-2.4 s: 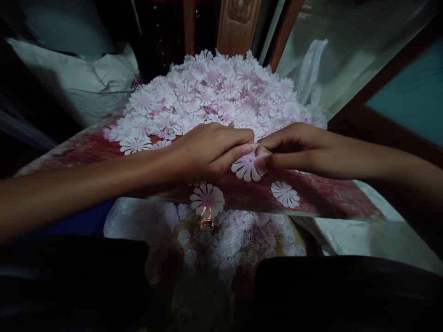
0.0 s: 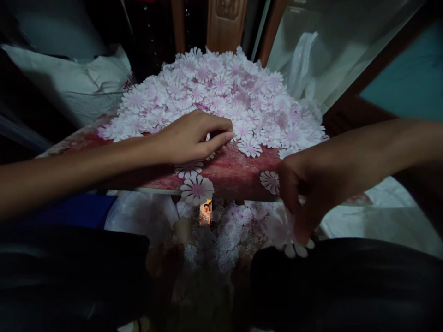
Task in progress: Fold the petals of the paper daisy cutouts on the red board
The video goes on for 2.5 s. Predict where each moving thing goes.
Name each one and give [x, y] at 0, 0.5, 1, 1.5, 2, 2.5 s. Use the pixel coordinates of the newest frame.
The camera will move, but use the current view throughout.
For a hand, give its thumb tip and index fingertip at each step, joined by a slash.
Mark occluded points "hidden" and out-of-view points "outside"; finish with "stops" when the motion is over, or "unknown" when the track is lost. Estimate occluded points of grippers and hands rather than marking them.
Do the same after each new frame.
white and pink paper daisy: [271, 182] [271, 182] [267, 192] [258, 192] [256, 198] [259, 213]

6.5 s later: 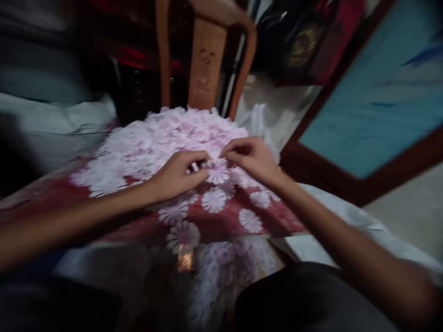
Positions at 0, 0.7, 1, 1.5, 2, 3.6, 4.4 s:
white and pink paper daisy: [217, 172] [203, 206] [201, 215] [197, 238] stops
left hand: [191, 178]/[194, 181] [203, 204]/[206, 201] [216, 252]/[235, 228] [214, 199]/[224, 189] [194, 168]/[192, 150] [183, 176]/[173, 195] [153, 176]/[157, 195]
right hand: [210, 166]/[205, 168] [200, 190]/[199, 164] [203, 185]/[201, 167] unknown

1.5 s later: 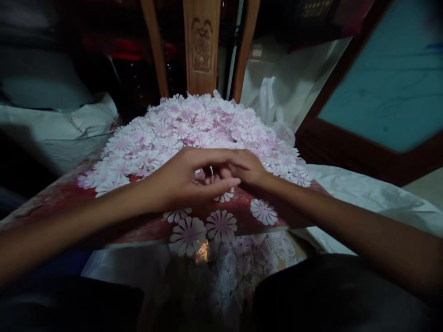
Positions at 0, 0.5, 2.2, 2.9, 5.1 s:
left hand: [236, 183]/[248, 170] [210, 150]/[206, 130] [197, 157]/[191, 181] [166, 161]/[175, 182] [175, 160]/[176, 185]

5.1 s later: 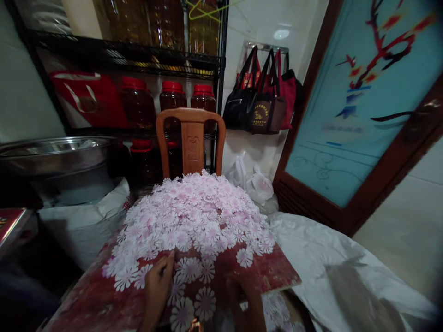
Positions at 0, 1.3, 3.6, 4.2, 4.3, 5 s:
left hand: [176, 256]/[175, 271] [206, 260]/[202, 256] [205, 259]/[202, 264] [197, 255]/[196, 258] [195, 253]/[194, 256] outside

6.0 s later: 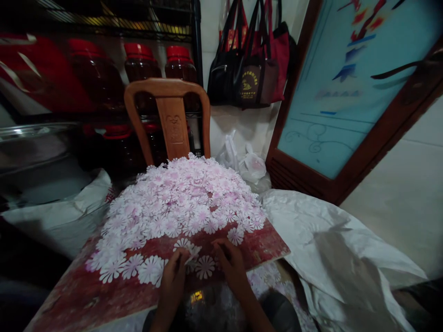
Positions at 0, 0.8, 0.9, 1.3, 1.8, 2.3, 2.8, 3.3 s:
left hand: [190, 253]/[190, 260] [203, 268]/[202, 282] [203, 268]/[204, 281] [192, 259]/[189, 273] [194, 259]/[190, 271] [193, 216]/[193, 217] [199, 212]/[197, 214] [193, 209]/[190, 216]
right hand: [217, 246]/[213, 246] [217, 246]/[214, 245] [218, 247]/[214, 245] [219, 227]/[215, 229] unknown

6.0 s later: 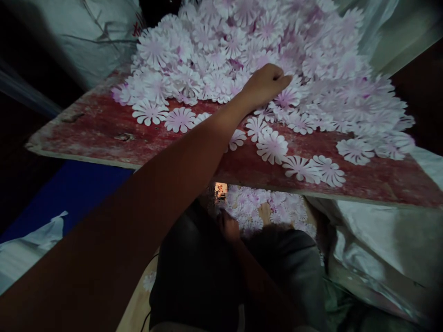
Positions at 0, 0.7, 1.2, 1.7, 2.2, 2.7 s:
right hand: [219, 219]/[221, 211] [218, 198]/[228, 192] [217, 209]/[229, 200] [217, 218]/[220, 208] [215, 219]/[216, 211] [211, 214]/[213, 206]

